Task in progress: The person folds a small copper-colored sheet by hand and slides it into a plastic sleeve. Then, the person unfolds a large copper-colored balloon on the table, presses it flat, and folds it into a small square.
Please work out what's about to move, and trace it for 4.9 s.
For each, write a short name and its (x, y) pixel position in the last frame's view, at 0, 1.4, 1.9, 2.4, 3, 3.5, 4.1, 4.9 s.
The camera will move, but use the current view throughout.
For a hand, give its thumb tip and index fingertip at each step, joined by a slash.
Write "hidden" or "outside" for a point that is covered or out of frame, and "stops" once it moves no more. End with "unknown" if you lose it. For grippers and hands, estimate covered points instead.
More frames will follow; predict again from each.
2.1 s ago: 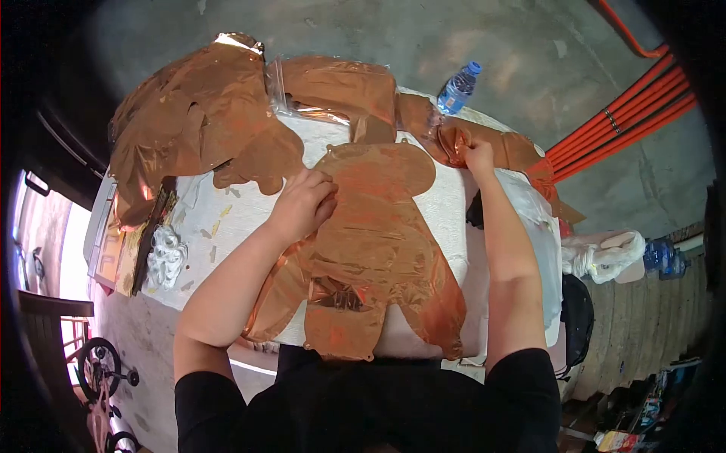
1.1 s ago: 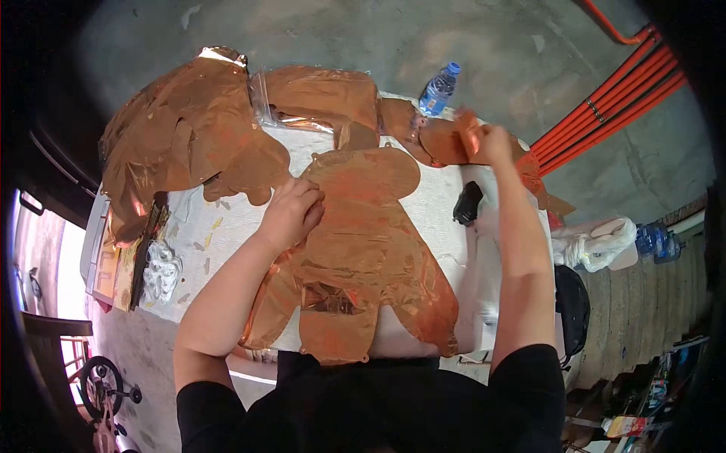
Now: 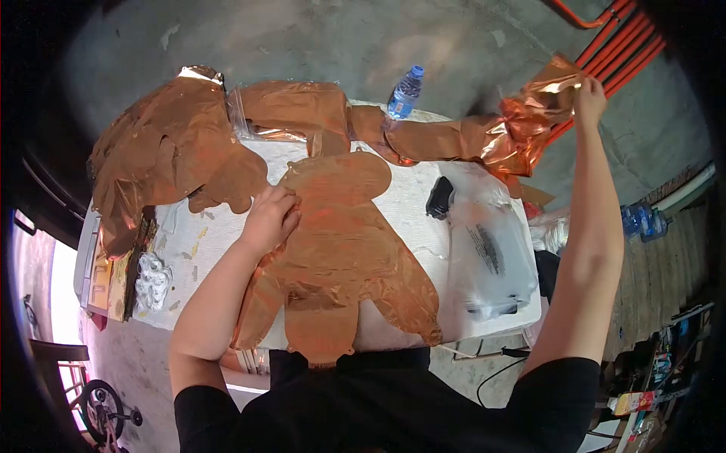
copper foil balloon with rounded lobe: (529, 119) (375, 114) (337, 229) (322, 248) (320, 261) (312, 269) (313, 266) (311, 254)
left hand: (296, 215)/(297, 202) (297, 214)/(297, 204) (289, 217)/(291, 204) (294, 213)/(295, 200) (281, 197)/(283, 188) (274, 268)/(278, 254) (277, 280)/(279, 260) (281, 243)/(283, 229)
right hand: (591, 76)/(590, 74) (454, 142)/(428, 137) (360, 308)/(339, 299) (326, 259)/(325, 226) (302, 268)/(298, 225) stops

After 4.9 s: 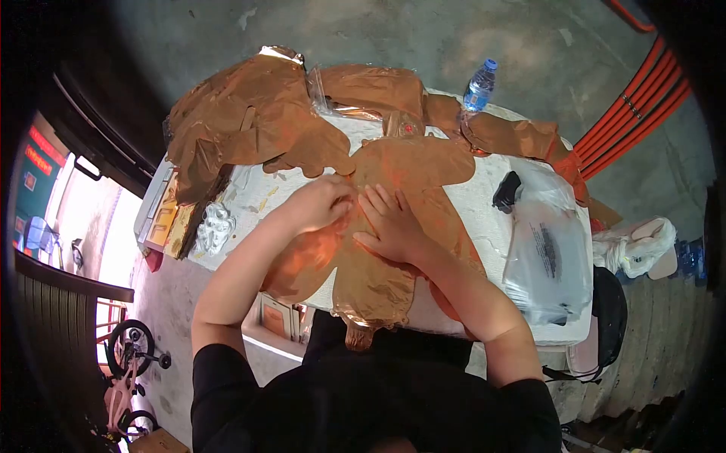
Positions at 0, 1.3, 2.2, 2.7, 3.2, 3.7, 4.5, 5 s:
copper foil balloon with two pointed legs: (454, 238) (454, 238) (454, 238) (454, 238) (454, 238) (454, 238) (442, 257) (443, 253)
copper foil balloon with rounded lobe: (374, 224) (364, 238) (378, 223) (386, 221) (395, 226) stops
left hand: (346, 208)/(351, 197) (353, 173)/(357, 158) (388, 172)/(393, 166) (402, 180)/(402, 161) (403, 187)/(402, 161) (404, 186)/(402, 161) (405, 186)/(407, 163) (407, 187)/(411, 166)
right hand: (358, 237)/(364, 195) (359, 235)/(364, 195) (358, 236)/(364, 194) (363, 259)/(368, 220) (471, 248)/(469, 242) (456, 350)/(453, 343) (475, 254)/(484, 251) (445, 227)/(453, 242)

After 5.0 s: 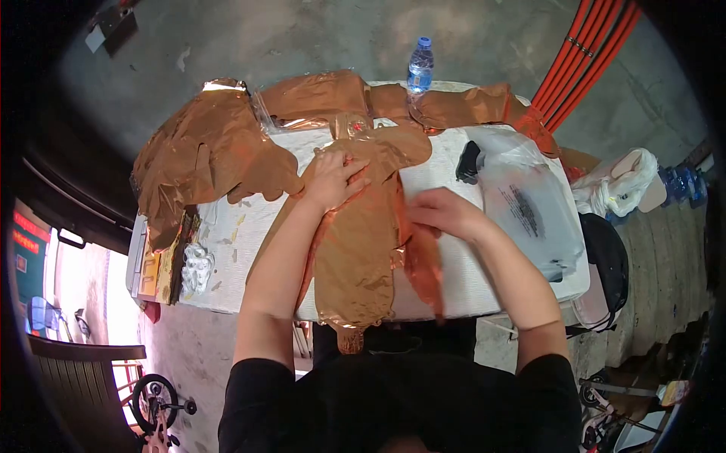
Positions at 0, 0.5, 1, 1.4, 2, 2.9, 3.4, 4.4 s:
copper foil balloon with two pointed legs: (411, 240) (363, 240) (359, 241) (357, 241) (358, 240) (355, 223) (353, 249) (342, 252)
copper foil balloon with rounded lobe: (358, 224) (351, 215) (353, 216) (352, 216) (353, 217) (352, 208) (348, 227) (343, 222)
left hand: (366, 183)/(366, 163) (362, 182)/(365, 161) (363, 183)/(364, 162) (359, 187)/(360, 170) (361, 186)/(359, 172) (356, 181)/(356, 173) (354, 182)/(356, 173) (349, 182)/(349, 180)
right hand: (405, 213)/(418, 226) (365, 199)/(368, 201) (381, 173)/(389, 148) (349, 206)/(347, 170) (353, 193)/(358, 158) (356, 265)/(336, 234) (361, 238)/(365, 198) (349, 272)/(348, 225)

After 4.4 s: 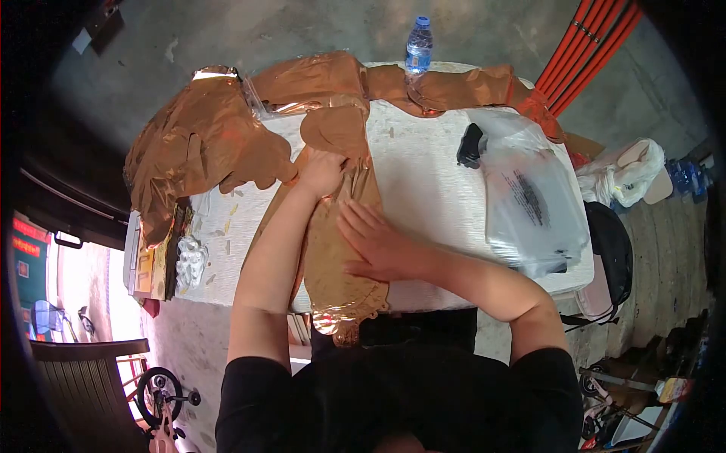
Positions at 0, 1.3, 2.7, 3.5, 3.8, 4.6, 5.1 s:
copper foil balloon with two pointed legs: (338, 240) (350, 228) (342, 242) (340, 236) (350, 232) stops
right hand: (344, 262)/(344, 212) (364, 206)/(367, 170) (356, 260)/(349, 219) (357, 262)/(353, 218) (371, 201)/(372, 168) (374, 275)/(371, 244) (340, 187)/(363, 145)

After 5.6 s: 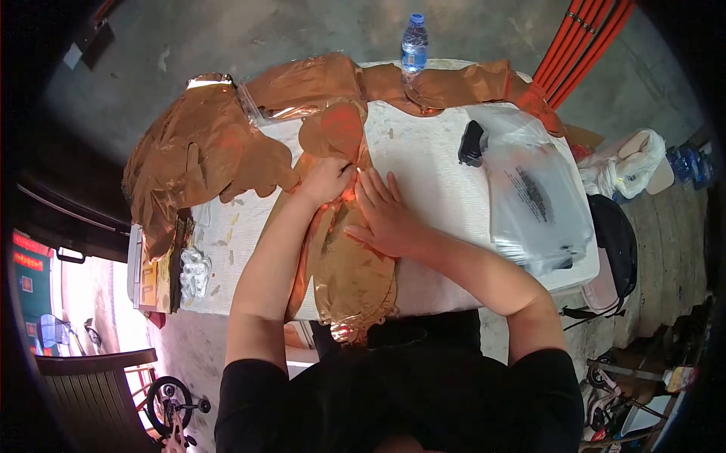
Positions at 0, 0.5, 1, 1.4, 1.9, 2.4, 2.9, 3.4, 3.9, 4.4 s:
copper foil balloon with two pointed legs: (346, 243) (358, 236) (356, 232) (358, 232) (345, 241) (353, 238) (349, 238) (347, 235) stops
left hand: (351, 168)/(347, 169) (354, 169)/(356, 161) (346, 175)/(351, 168) (349, 171)/(354, 163) (348, 175)/(351, 168) (348, 173)/(356, 161) (350, 171)/(353, 160) (350, 147)/(355, 133) (360, 149)/(362, 132) (365, 153)/(366, 134)
right hand: (348, 229)/(361, 181) (357, 212)/(369, 169) (339, 163)/(359, 131) (363, 151)/(373, 126) (339, 225)/(350, 180) (371, 214)/(367, 178) (361, 234)/(362, 192) stops

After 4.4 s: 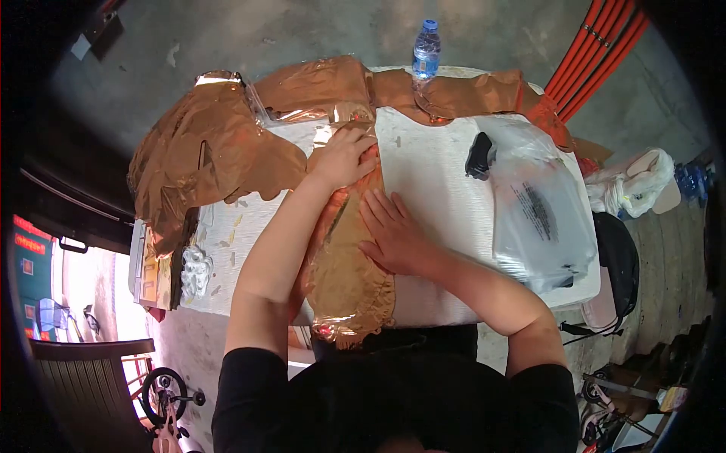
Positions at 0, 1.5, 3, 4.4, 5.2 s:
copper foil balloon with rounded lobe: (344, 220) (326, 239) (337, 234) stops
left hand: (372, 160)/(374, 141) (290, 254)/(274, 232) (305, 250)/(303, 230) (318, 270)/(322, 242) (325, 231)/(323, 198)

